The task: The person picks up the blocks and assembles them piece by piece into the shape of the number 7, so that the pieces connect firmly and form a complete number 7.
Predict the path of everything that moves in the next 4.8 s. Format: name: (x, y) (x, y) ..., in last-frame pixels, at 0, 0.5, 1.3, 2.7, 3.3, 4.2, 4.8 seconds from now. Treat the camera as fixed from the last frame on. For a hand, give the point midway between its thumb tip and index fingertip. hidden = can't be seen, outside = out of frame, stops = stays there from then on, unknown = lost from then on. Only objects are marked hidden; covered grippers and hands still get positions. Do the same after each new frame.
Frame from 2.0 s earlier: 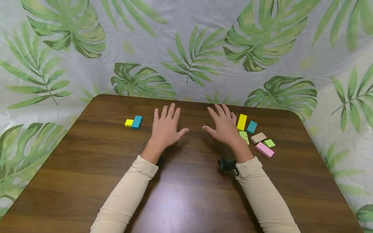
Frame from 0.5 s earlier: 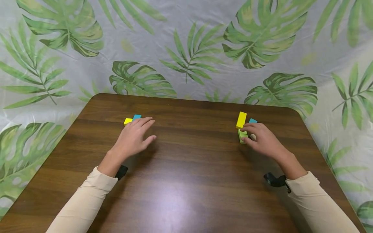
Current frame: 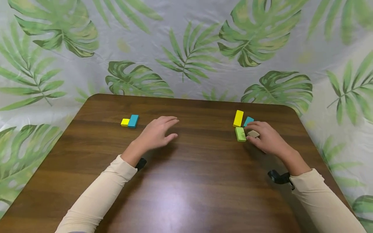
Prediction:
light green rectangular block: (240, 134) (240, 134) (241, 135) (239, 138) (237, 139) (234, 139) (228, 139)
pink rectangular block: (261, 145) (261, 145) (261, 145) (261, 147) (260, 149) (254, 150) (252, 149)
left hand: (181, 128) (213, 131) (241, 135) (240, 139) (240, 140) (237, 139) (231, 139)
right hand: (247, 134) (259, 138) (263, 144) (261, 147) stops

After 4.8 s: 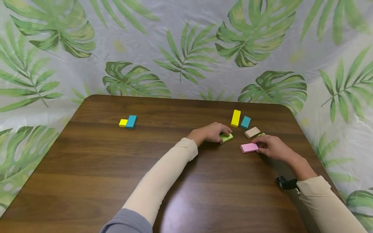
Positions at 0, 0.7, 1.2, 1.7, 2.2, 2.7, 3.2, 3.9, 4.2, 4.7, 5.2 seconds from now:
light green rectangular block: (226, 138) (213, 140) (201, 143) (193, 146) (186, 149) (179, 153) stops
pink rectangular block: (249, 148) (246, 148) (243, 148) (238, 147) (236, 147) (236, 147) (232, 145) (215, 137) (210, 135) (201, 134) (194, 137)
left hand: (228, 138) (215, 140) (204, 144) (196, 147) (189, 150) (182, 154) stops
right hand: (256, 147) (253, 147) (250, 147) (244, 146) (242, 145) (241, 145) (237, 143) (220, 135) (215, 132) (206, 131) (199, 133)

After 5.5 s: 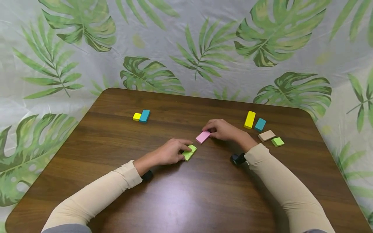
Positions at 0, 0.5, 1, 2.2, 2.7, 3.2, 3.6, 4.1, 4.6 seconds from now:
left hand: (191, 153) (191, 153) (191, 153) (192, 152) (196, 147) stops
right hand: (208, 133) (203, 134) (201, 135) (200, 135) (209, 134) (211, 136) (219, 132) (254, 117) (264, 123)

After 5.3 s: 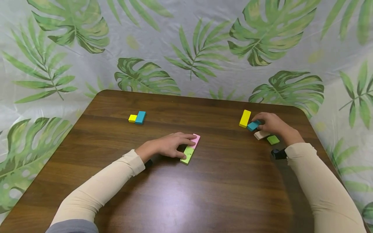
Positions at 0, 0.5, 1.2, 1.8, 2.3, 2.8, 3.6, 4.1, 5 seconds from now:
teal rectangular block: (254, 126) (247, 129) (237, 137) (228, 141) (226, 139) (220, 135) (209, 131) (200, 133) (199, 134)
right hand: (256, 124) (250, 128) (240, 136) (231, 139) (229, 137) (223, 134) (211, 129) (203, 131) (201, 132)

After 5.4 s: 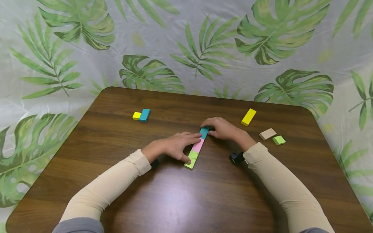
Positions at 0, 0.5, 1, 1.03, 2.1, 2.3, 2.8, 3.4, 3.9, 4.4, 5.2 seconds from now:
long yellow block: (248, 117) (248, 117) (248, 117) (248, 117) (248, 117) (248, 117) (248, 117) (248, 118) (249, 119) (248, 119) (234, 120)
right hand: (206, 129) (206, 130) (206, 131) (206, 131) (206, 132) (207, 132) (235, 118) (252, 114) (252, 116) (251, 117) (237, 118)

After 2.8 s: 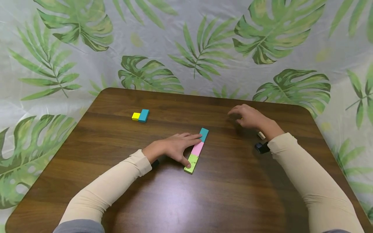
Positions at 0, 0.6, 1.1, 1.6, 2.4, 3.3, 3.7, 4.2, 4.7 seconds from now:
long yellow block: (247, 117) (247, 117) (247, 118) (247, 118) (232, 120) (219, 121) (215, 121) (208, 124) (206, 125)
right hand: (234, 118) (250, 113) (250, 116) (250, 116) (235, 117) (222, 118) (218, 119) (211, 121) (208, 123)

